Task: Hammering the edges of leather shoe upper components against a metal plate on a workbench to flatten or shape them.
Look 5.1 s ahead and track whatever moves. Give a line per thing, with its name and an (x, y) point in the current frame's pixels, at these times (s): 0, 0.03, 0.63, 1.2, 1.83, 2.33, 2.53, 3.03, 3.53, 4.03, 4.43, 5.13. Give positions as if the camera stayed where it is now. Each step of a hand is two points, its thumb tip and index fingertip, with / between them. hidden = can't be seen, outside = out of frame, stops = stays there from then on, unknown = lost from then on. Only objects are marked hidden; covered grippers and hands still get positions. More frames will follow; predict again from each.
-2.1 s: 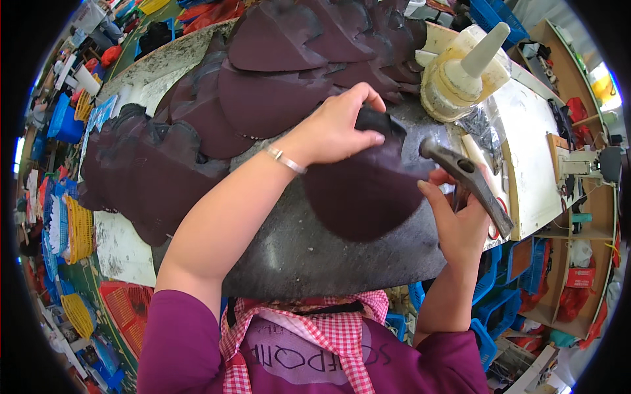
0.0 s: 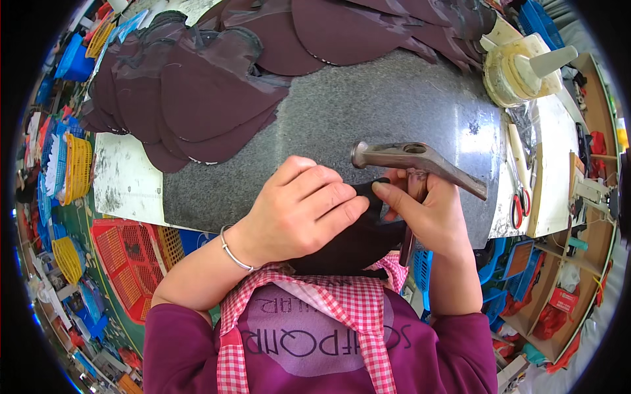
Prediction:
metal hammer: (418, 167) (418, 168) (449, 154) (402, 178) (401, 165) (394, 154) (389, 150) (372, 154) (359, 150) (400, 166) (391, 168) (384, 159)
maroon leather shoe upper: (350, 236) (350, 237) (369, 235) (328, 223) (334, 222) (335, 221) (337, 221) (336, 221) (339, 225) (323, 224) (324, 226) (332, 227)
left hand: (348, 217)/(356, 206) (347, 219)/(355, 208) (359, 203)/(375, 193) (339, 151)/(336, 147) (332, 159)/(333, 152) (321, 167)/(325, 156) (317, 165)/(318, 154) (307, 173)/(311, 161) (299, 177)/(303, 165) (331, 165)/(334, 158) (321, 172)/(324, 164) (322, 178)/(322, 166)
right hand: (372, 193)/(384, 165) (374, 190)/(385, 167) (416, 153)/(419, 149) (370, 182)/(379, 176) (368, 167)/(380, 163) (363, 162)/(373, 156) (360, 158)/(366, 152) (341, 163)/(353, 152) (331, 162)/(341, 151) (372, 177)/(380, 167) (361, 175)/(368, 169) (352, 169)/(359, 161)

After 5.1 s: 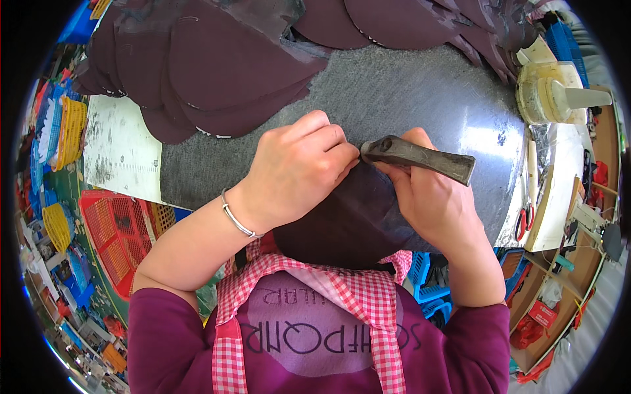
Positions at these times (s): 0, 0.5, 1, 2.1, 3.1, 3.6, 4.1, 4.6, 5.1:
metal hammer: (418, 159) (413, 151) (394, 168) (435, 18) (538, 214) (504, 184) (526, 185) (422, 205) (427, 181)
maroon leather shoe upper: (343, 217) (345, 220) (338, 224) hidden (138, 146) stops
maroon leather shoe upper: hidden hidden hidden hidden (469, 97) (472, 111) (364, 239) (344, 225) (344, 221)
stack of maroon leather uppers: (414, 24) (414, 24) (414, 24) outside (488, 114) stops
left hand: (345, 167)/(349, 155) (336, 177)/(348, 163) (338, 191)/(312, 176) outside (429, 233)/(420, 229) (497, 70)/(493, 70) (391, 164)/(391, 160) (354, 154)/(350, 147) (345, 162)/(350, 154)
right hand: (383, 163)/(392, 156) (381, 162)/(398, 154) (362, 171)/(379, 169) (435, 22)/(439, 8) (531, 216)/(541, 208) (497, 182)/(503, 178) (501, 171)/(507, 161) (390, 203)/(410, 189) (390, 184)/(402, 177)

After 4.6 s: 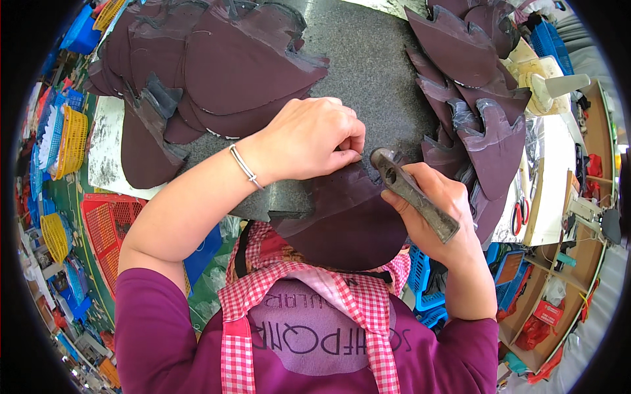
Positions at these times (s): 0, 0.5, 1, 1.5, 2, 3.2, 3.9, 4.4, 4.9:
metal hammer: (414, 194) (417, 172) (412, 171) (403, 164) (393, 160) (418, 159) (405, 155) (403, 144) (389, 137)
maroon leather shoe upper: (343, 219) (343, 215) (346, 213) (344, 216) (343, 218) (325, 217) (327, 218) stops
left hand: (350, 153)/(346, 147) (342, 160)/(346, 152) (335, 159)/(341, 151) (325, 166)/(332, 156) (315, 178)/(319, 165) (334, 164)/(339, 158) (326, 165)/(333, 153) (325, 174)/(334, 158) (326, 167)/(317, 151)
right hand: (385, 194)/(402, 179) (383, 177)/(394, 170) (375, 172)/(392, 168) (366, 169)/(380, 163) (358, 169)/(370, 161) (381, 170)/(393, 161) (368, 164)/(379, 155) (365, 160)/(378, 150) (358, 146)/(369, 138)

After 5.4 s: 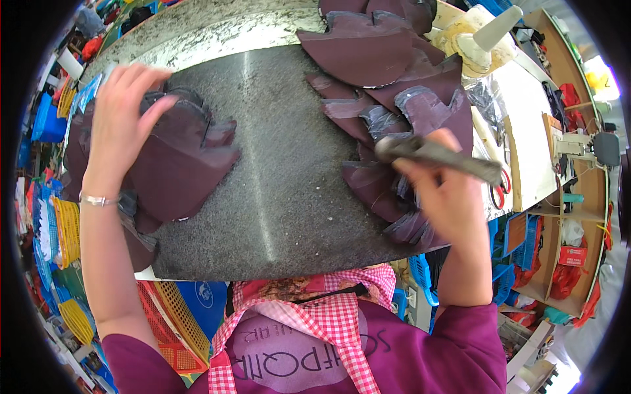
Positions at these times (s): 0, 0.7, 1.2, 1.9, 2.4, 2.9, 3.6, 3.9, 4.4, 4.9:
metal hammer: (439, 158) (471, 98) (364, 208) (358, 200) (348, 197) (336, 198) (352, 184) (350, 185) (329, 193) (323, 187)
maroon leather shoe upper: hidden (391, 248) (277, 276) (250, 266) (243, 268) (237, 275) (238, 278) (238, 274) (234, 271) (228, 270)
left hand: (167, 94)/(159, 82) (382, 175)/(390, 176) (299, 203)/(296, 197) (292, 215)/(290, 208) (285, 222)/(284, 212) (279, 233)/(279, 224) (271, 204)/(271, 199) (276, 211)/(278, 202) (277, 217)/(274, 210) (270, 222)/(271, 206)
right hand: (399, 161)/(410, 154) (447, 101)/(455, 99) (333, 221)/(344, 211) (328, 212)/(340, 205) (317, 209)/(324, 202) (310, 215)/(318, 204) (321, 209)/(331, 196) (318, 208)/(331, 194) (303, 208)/(314, 192) (298, 208)/(308, 194)

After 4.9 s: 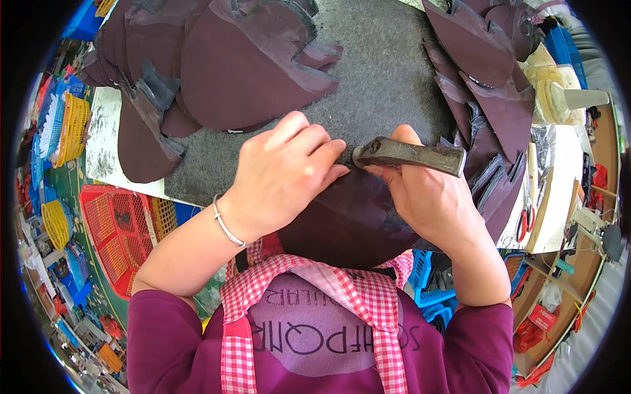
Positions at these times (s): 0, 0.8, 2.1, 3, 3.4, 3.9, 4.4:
metal hammer: (410, 156) (393, 154) (507, 104) (526, 124) (537, 140) (565, 112) (507, 180)
maroon leather shoe upper: (347, 219) (349, 222) (213, 94) stops
maroon leather shoe upper: hidden hidden hidden (411, 185) (365, 227) (341, 230) (345, 227)
maroon leather shoe upper: (473, 44) (473, 44) (470, 58) (534, 233) (470, 192) (497, 142) (502, 148)
left hand: (331, 171)/(342, 154) (332, 181)/(330, 145) (462, 34)/(451, 1) (471, 102)/(449, 41) (374, 191)/(373, 179) (343, 183)/(340, 149) (364, 171)/(364, 162)
right hand: (374, 166)/(392, 156) (364, 165)/(383, 158) (489, 102)/(502, 102) (539, 154)/(496, 122) (497, 152)/(513, 137) (532, 104)/(550, 91) (470, 178)/(481, 168)

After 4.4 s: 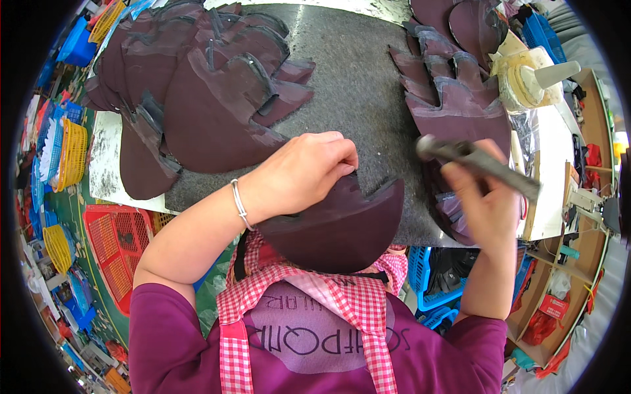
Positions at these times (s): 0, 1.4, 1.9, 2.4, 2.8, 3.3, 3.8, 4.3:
metal hammer: (479, 164) (397, 180) (384, 174) (377, 169) (382, 161) (433, 182) (418, 195) (418, 189)
left hand: (348, 175)/(346, 167) (327, 172)/(328, 165) (335, 180)/(326, 177) (323, 185)/(324, 174) (315, 184)/(317, 174) (340, 174)/(344, 169) (350, 175)/(351, 165) (336, 174)/(343, 165)
right hand: (442, 168)/(452, 158) (366, 184)/(381, 178) (357, 177)/(378, 170) (350, 177)/(368, 167) (352, 176)/(366, 168) (399, 188)/(408, 183) (388, 195)/(398, 189) (389, 191)/(402, 188)

